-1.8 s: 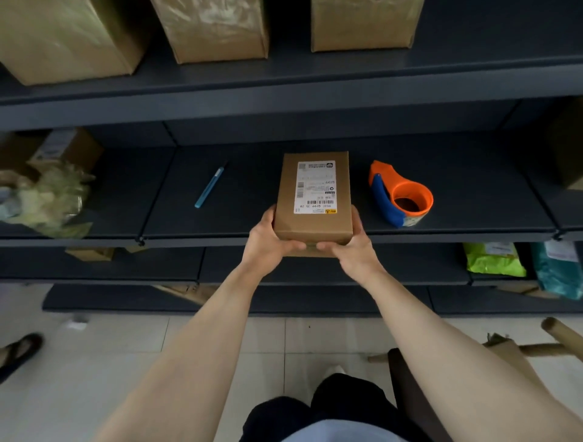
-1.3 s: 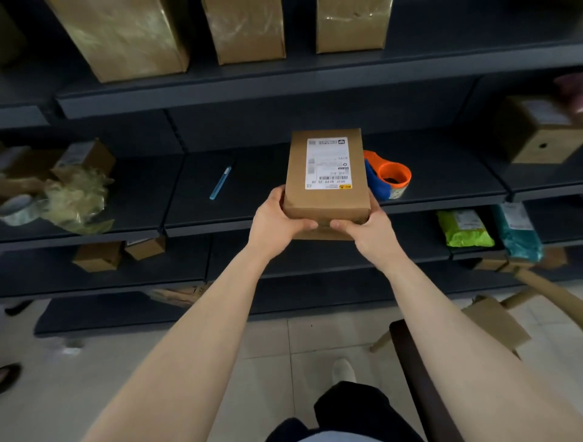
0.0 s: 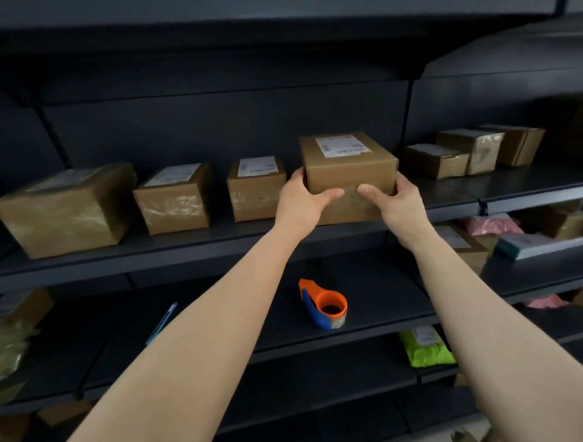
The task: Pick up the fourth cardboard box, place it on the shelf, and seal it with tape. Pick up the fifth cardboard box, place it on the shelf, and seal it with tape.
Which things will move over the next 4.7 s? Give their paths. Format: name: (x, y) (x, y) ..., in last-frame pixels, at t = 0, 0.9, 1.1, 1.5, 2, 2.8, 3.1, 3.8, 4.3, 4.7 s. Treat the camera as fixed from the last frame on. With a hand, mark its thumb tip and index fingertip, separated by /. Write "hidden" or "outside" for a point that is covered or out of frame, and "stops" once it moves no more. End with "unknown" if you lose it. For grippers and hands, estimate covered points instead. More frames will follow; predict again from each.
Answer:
larger cardboard box with white label: (348, 177) (339, 185) stops
small cardboard box with white label: outside outside outside outside outside outside (504, 423) (236, 321) (231, 315) (232, 311)
left hand: (342, 189)/(318, 170) (365, 199)/(331, 165) (409, 263)/(380, 217) outside/(482, 399) outside outside (456, 421)/(438, 398) (214, 328)/(213, 305) (204, 327)/(207, 308) (237, 301)/(240, 289)
right hand: (361, 185)/(371, 170) (386, 189)/(422, 166) (438, 255)/(490, 230) outside outside outside outside (284, 306)/(304, 313) (265, 299)/(285, 297) (267, 293)/(275, 296)

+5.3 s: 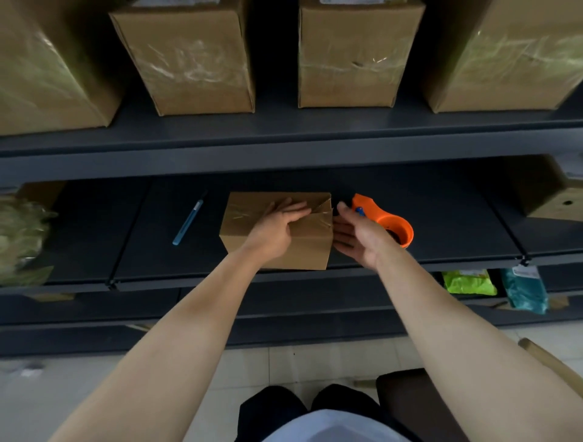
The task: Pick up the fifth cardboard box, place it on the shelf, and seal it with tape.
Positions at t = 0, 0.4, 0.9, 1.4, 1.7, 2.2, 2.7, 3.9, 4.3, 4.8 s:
small cardboard box with white label: (278, 230) (276, 229) (278, 227) (278, 228) (280, 228) (286, 230) (286, 230) (286, 221) (282, 223) (282, 223)
orange and blue tape dispenser: (386, 222) (386, 222) (386, 222) (382, 221) (382, 218) (383, 214) (404, 206) (382, 219) (402, 223) (364, 234)
left hand: (285, 221)/(310, 201) (284, 217)/(308, 204) (286, 220)/(314, 200) (284, 221)/(318, 201) (290, 215)/(313, 193) (344, 180)/(345, 200) (287, 190)/(282, 194) (332, 203)/(321, 204) (340, 203)/(313, 205) (340, 215)/(308, 191)
right hand: (332, 206)/(327, 218) (323, 208)/(323, 213) (324, 210)/(325, 210) (359, 235)/(378, 236) (403, 223)/(401, 227) (399, 186)/(399, 205) (409, 174)/(419, 189) (375, 190)/(390, 209) (410, 202)/(431, 220) (356, 210)/(381, 216)

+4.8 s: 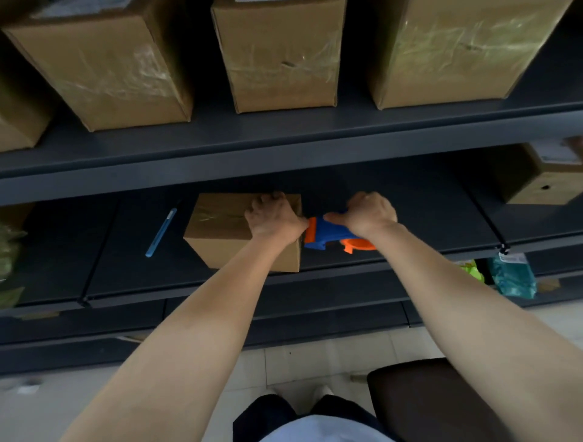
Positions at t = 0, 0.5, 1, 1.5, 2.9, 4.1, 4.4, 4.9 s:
orange and blue tape dispenser: (339, 233) (329, 237) (364, 220) (346, 208) (380, 224) (328, 226) stops
left hand: (309, 217)/(276, 194) (312, 221)/(279, 197) (267, 211)/(263, 206) (267, 214)/(269, 204) (212, 182)/(213, 196) (193, 199)/(191, 210) (203, 197)/(197, 221) (270, 211)/(247, 185)
right hand: (324, 211)/(352, 215) (330, 216)/(350, 229) (356, 243)/(364, 226) (353, 218)/(355, 217) (386, 192)/(400, 218) (330, 196)/(349, 220) (329, 196)/(347, 222) (330, 202)/(345, 223)

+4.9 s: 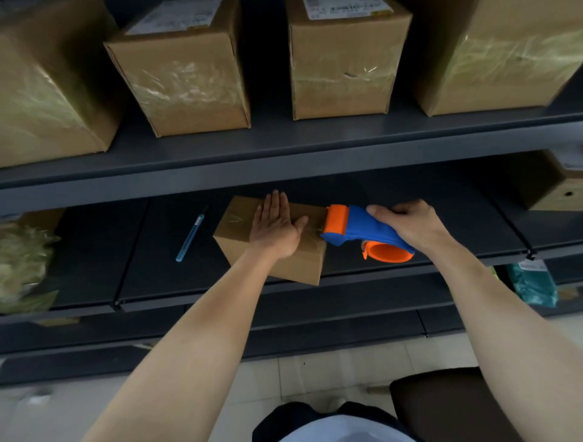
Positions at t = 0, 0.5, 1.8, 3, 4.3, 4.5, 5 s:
small cardboard box with white label: (271, 240) (274, 239) (306, 229) (306, 233) (325, 260) (327, 250) (334, 251)
orange and blue tape dispenser: (367, 232) (387, 261) (396, 244) (382, 262) (360, 241) (424, 264) (443, 264)
left hand: (303, 216)/(279, 191) (305, 216)/(283, 189) (324, 195)/(317, 207) (299, 170)/(285, 168) (298, 204)/(294, 221) (303, 200)/(297, 214) (312, 202)/(303, 220)
right hand: (366, 206)/(379, 227) (377, 240)/(395, 257) (392, 211)/(415, 226) (376, 226)/(404, 254) (347, 206)/(381, 224) (417, 232)/(461, 260) (433, 231)/(471, 266)

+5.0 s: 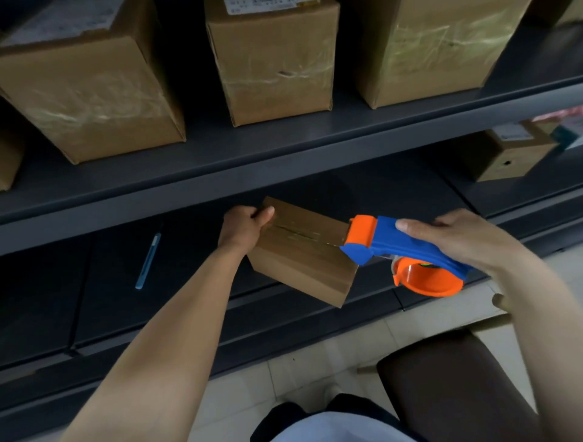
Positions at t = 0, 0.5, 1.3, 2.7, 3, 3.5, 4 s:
small cardboard box with white label: (303, 252) (299, 243) (280, 237) stops
orange and blue tape dispenser: (407, 253) (389, 251) (415, 272) (374, 216) (372, 220) stops
left hand: (273, 205)/(267, 225) (266, 195)/(258, 206) (317, 215)/(281, 182) (314, 212)/(281, 185) (309, 208)/(281, 185) (270, 206)/(239, 182) (233, 197)/(229, 212)
right hand: (394, 221)/(432, 250) (387, 232)/(405, 254) (401, 252)/(420, 267) (367, 236)/(377, 224) (325, 205)/(341, 213) (315, 214)/(324, 221) (325, 214)/(335, 215)

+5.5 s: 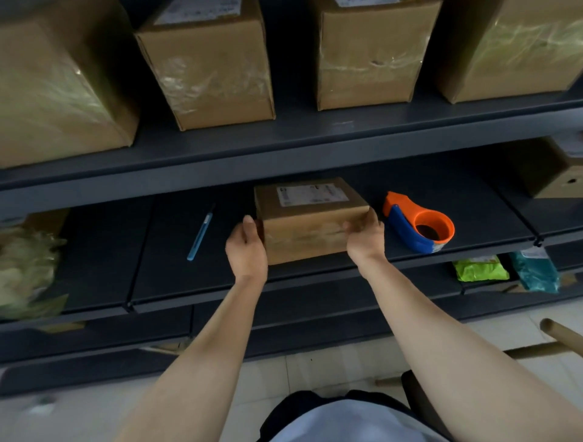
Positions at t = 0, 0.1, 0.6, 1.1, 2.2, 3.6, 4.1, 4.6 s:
small cardboard box with white label: (312, 220) (309, 221) (311, 215) (304, 215) (312, 217) (285, 221) (297, 239) (465, 316)
left hand: (247, 218)/(261, 231) (246, 230)/(252, 225) (284, 255)/(241, 215) (294, 254)/(278, 242) (305, 245)/(284, 215) (312, 277)/(265, 232) (304, 286)/(266, 242) (474, 398)/(408, 313)
right hand: (346, 221)/(365, 204) (343, 232)/(369, 213) (288, 265)/(329, 222) (304, 253)/(329, 219) (305, 247)/(339, 227) (321, 242)/(348, 213) (316, 271)/(331, 244) (492, 365)/(504, 321)

